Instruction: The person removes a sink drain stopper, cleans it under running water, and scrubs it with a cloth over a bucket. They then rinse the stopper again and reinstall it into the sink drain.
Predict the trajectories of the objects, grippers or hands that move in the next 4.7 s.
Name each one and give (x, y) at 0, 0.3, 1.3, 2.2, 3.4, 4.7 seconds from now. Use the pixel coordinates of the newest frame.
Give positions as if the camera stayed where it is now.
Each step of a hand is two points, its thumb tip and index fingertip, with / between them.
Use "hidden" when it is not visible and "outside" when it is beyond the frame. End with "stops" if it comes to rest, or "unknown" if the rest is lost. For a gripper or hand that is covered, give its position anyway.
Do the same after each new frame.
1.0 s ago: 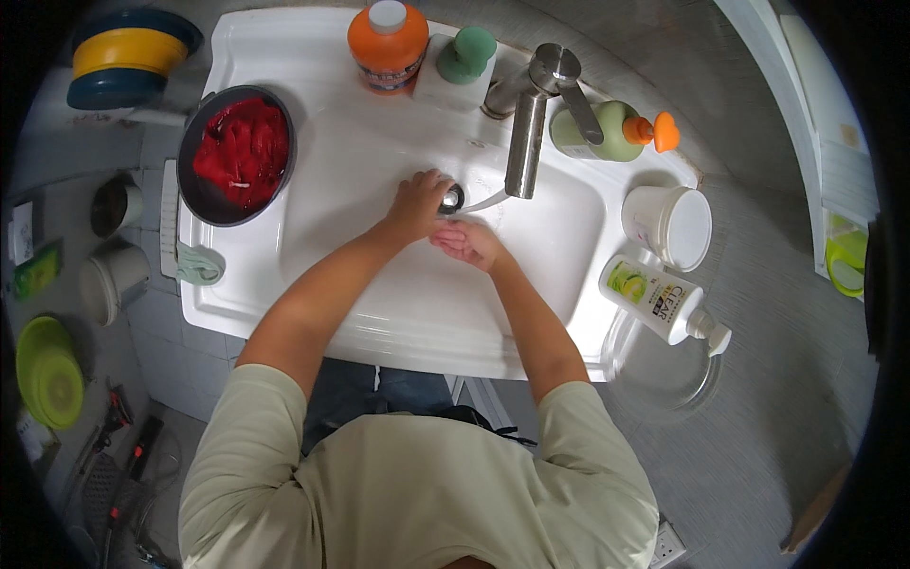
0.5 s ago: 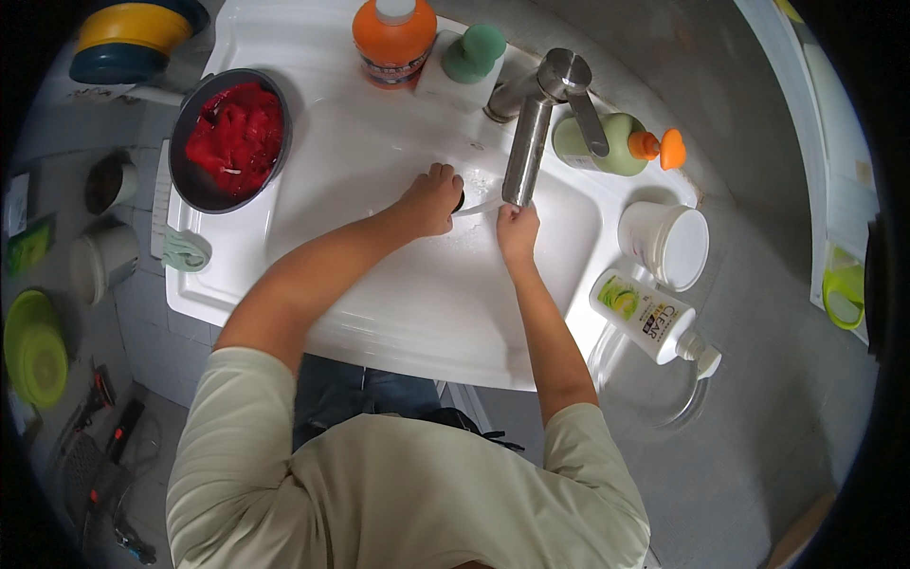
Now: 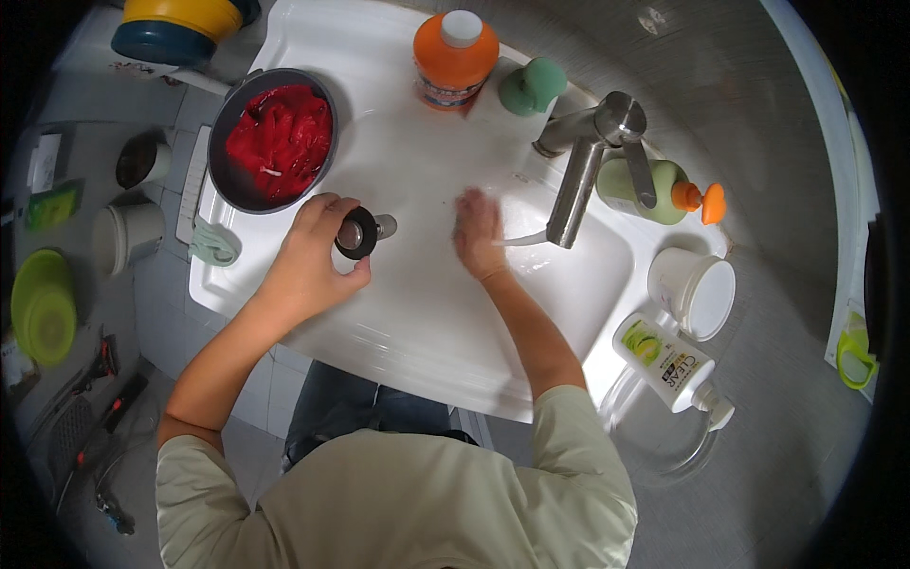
metal drain stopper with black seal: (361, 232) (340, 236) (311, 248) (334, 248) (489, 228) (481, 226)
left hand: (355, 258)/(354, 202) (333, 262)/(329, 205) (301, 282)/(293, 223) (325, 280)/(321, 220) (476, 235)/(472, 218) (347, 297)/(347, 288)
right hand: (456, 233)/(448, 210) (380, 268)/(358, 253) (403, 261)/(383, 248) (491, 227)/(483, 207) (494, 229)/(500, 227) (645, 188)/(619, 195)

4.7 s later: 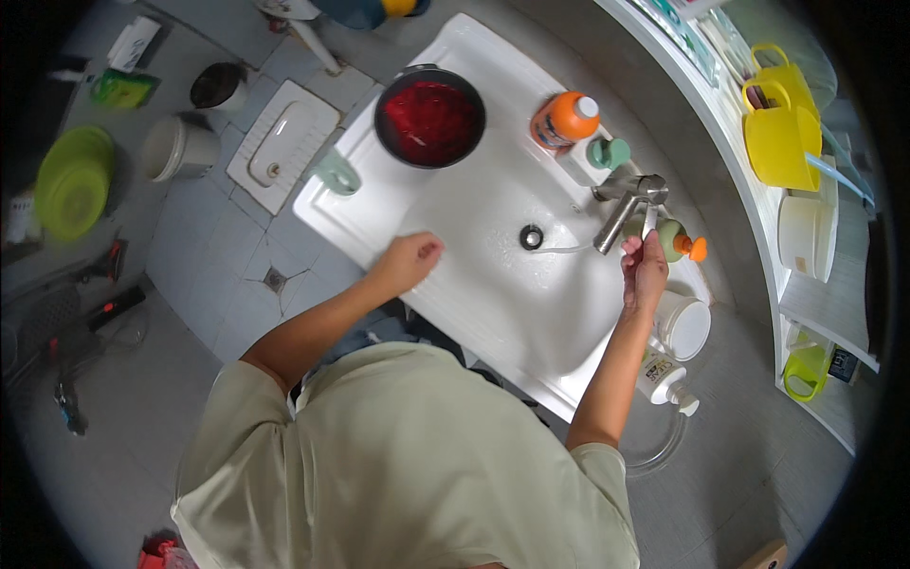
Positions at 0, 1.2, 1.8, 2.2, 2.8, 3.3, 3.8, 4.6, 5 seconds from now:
light green cloth: (338, 175) (498, 267) (477, 70) (489, 98) (489, 98) (489, 98) (489, 98) hidden hidden
frosted glass door with brass handle: hidden hidden hidden hidden outside outside outside (305, 520) (288, 489)
left hand: (434, 252)/(435, 246) (452, 273)/(444, 263) (437, 35)/(433, 41) (411, 51)/(414, 45) (434, 256)/(450, 251) (373, 394)/(390, 387) (398, 424)/(417, 419) (434, 438)/(446, 437) (435, 468)/(444, 466)
right hand: (658, 233)/(641, 234) (527, 279)/(530, 270) (512, 91)/(516, 90) (484, 166)/(489, 152) (466, 522)/(475, 523) (457, 550)/(461, 551) (413, 557)/(404, 558) (265, 467)/(270, 465) (234, 448)/(239, 447)

